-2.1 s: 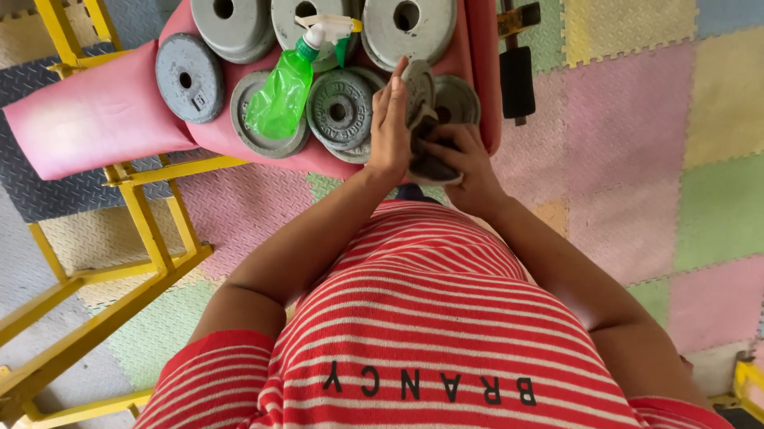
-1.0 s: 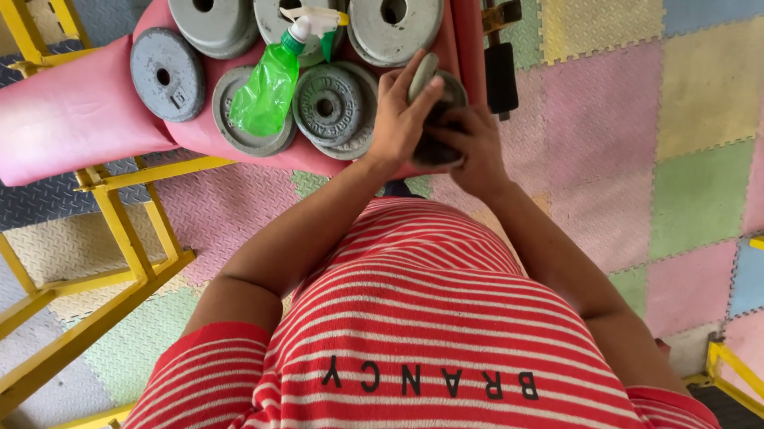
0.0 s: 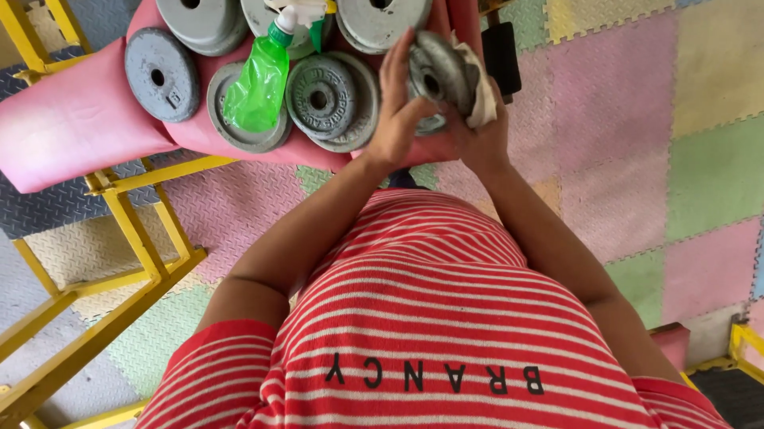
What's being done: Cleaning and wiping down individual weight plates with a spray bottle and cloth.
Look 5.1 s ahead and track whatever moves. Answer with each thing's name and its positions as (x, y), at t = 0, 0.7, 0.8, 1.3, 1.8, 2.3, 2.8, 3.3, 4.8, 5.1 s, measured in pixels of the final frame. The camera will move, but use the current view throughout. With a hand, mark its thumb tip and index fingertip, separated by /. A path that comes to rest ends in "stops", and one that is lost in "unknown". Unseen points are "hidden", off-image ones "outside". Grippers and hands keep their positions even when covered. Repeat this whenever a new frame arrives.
small gray weight plate: (438, 76) (408, 88) (408, 87) (414, 100) (408, 88) (414, 93) (409, 90) (414, 90) (432, 84) (432, 85)
beige and dark cloth: (480, 91) (437, 134) (435, 110) (436, 80) (435, 121) (438, 87) (435, 149) (434, 86) (456, 111) (453, 86)
left hand: (433, 110)/(407, 34) (388, 58)/(394, 31) (388, 55)/(395, 29) (399, 62)/(400, 33) (388, 55)/(398, 29) (402, 59)/(407, 31) (390, 57)/(397, 31) (402, 55)/(410, 27) (426, 64)/(431, 33) (431, 70)/(429, 37)
right hand: (443, 107)/(463, 73) (444, 150)/(429, 119) (429, 133)/(424, 102) (428, 99)/(440, 67) (436, 142)/(422, 108) (428, 105)/(439, 77) (450, 158)/(425, 129) (430, 111)/(429, 69) (446, 122)/(436, 104) (441, 95)/(430, 89)

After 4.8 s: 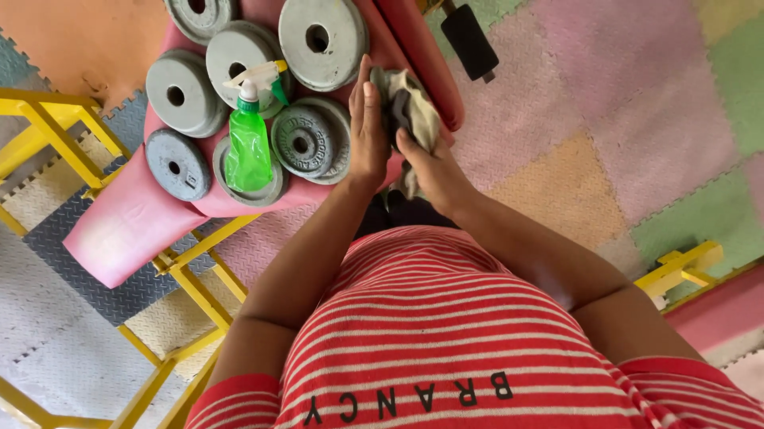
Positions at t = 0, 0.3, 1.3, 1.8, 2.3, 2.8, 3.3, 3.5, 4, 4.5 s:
small gray weight plate: (381, 101) (382, 101) (392, 103) (391, 84) (378, 99) (374, 102) (370, 105) (368, 106) (370, 102) (391, 104)
beige and dark cloth: (412, 117) (408, 92) (417, 122) (413, 108) (402, 119) (363, 115) (345, 98) (401, 109) (403, 99) (419, 106)
left hand: (365, 87)/(366, 57) (373, 90)/(367, 60) (394, 92)/(400, 57) (396, 87)/(403, 65) (380, 121)/(395, 82) (368, 102)/(376, 88) (371, 91)/(392, 87) (375, 122)/(378, 99) (375, 116)/(376, 95) (390, 120)/(384, 94)
right hand: (402, 131)/(394, 115) (398, 105)/(391, 101) (408, 120)/(397, 101) (388, 121)/(412, 96) (401, 130)/(409, 102) (359, 127)/(361, 98) (329, 113)/(336, 90) (387, 110)/(391, 93) (384, 107)/(391, 86) (389, 111)/(426, 90)

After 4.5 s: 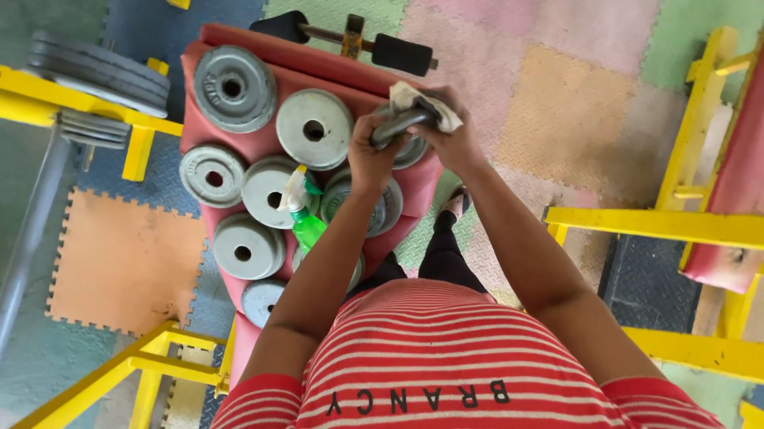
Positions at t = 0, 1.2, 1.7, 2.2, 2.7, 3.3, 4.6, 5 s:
small gray weight plate: (401, 125) (396, 134) (401, 135) (406, 137) (462, 113) (580, 93) outside outside
beige and dark cloth: (426, 106) (421, 115) (398, 130) (430, 113) (498, 112) (625, 61) outside outside
left hand: (409, 137)/(391, 123) (398, 145)/(376, 133) (406, 146)/(386, 112) (419, 145)/(408, 127) (450, 112)/(466, 107) (562, 78)/(575, 79) outside outside
right hand: (409, 127)/(421, 92) (411, 134)/(421, 104) (398, 145)/(399, 110) (423, 130)/(422, 111) (479, 136)/(492, 102) (604, 77)/(619, 57) outside outside

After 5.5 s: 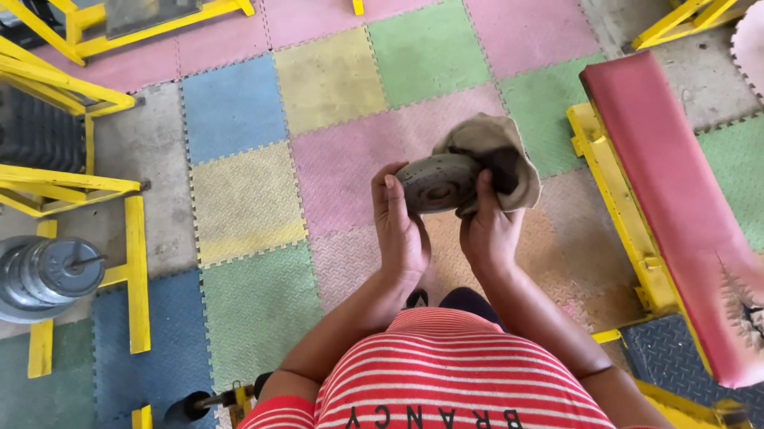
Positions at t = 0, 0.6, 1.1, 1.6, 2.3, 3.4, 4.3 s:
small gray weight plate: (438, 185) (472, 85) (500, 8) outside outside (92, 48) outside
beige and dark cloth: (498, 161) (529, 61) outside outside outside (97, 12) outside
left hand: (388, 182)/(401, 168) (425, 83)/(437, 71) (459, 9)/(466, 0) outside outside (65, 72)/(64, 65) outside
right hand: (487, 176)/(496, 157) (523, 77)/(523, 62) outside outside outside (108, 22)/(99, 22) outside

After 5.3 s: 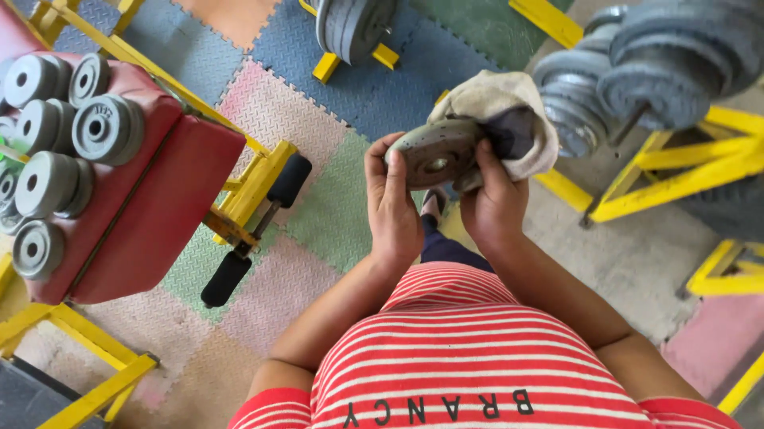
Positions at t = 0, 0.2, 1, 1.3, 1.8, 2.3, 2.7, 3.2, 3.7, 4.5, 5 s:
small gray weight plate: (436, 155) (450, 85) outside outside outside outside outside outside outside hidden hidden
beige and dark cloth: (506, 122) (518, 43) outside outside outside outside outside outside outside (264, 30) (218, 149)
left hand: (392, 155)/(401, 140) (409, 85)/(414, 71) outside outside outside outside outside outside outside (299, 66)/(258, 63) (264, 148)/(222, 157)
right hand: (486, 145)/(493, 118) (499, 68)/(505, 39) outside outside outside outside outside outside outside (278, 29)/(244, 20) (238, 150)/(193, 140)

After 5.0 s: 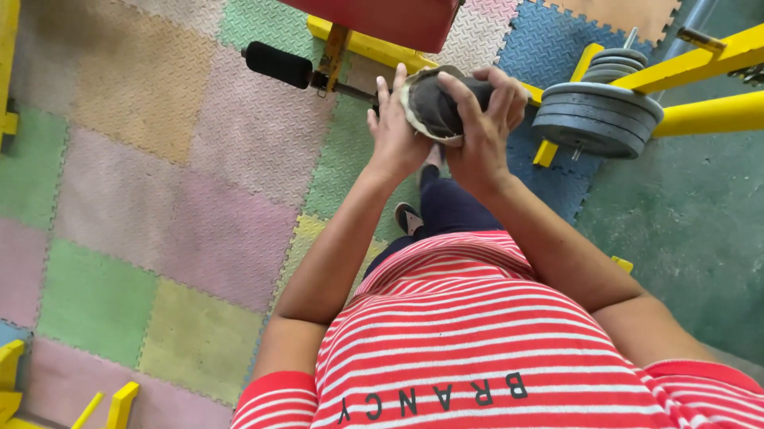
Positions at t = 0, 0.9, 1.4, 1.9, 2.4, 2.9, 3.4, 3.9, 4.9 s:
beige and dark cloth: (439, 104) outside outside outside outside outside outside outside outside
left hand: (444, 125)/(423, 77) outside outside outside outside outside outside outside outside
right hand: (441, 121)/(444, 79) outside outside outside outside outside outside outside outside

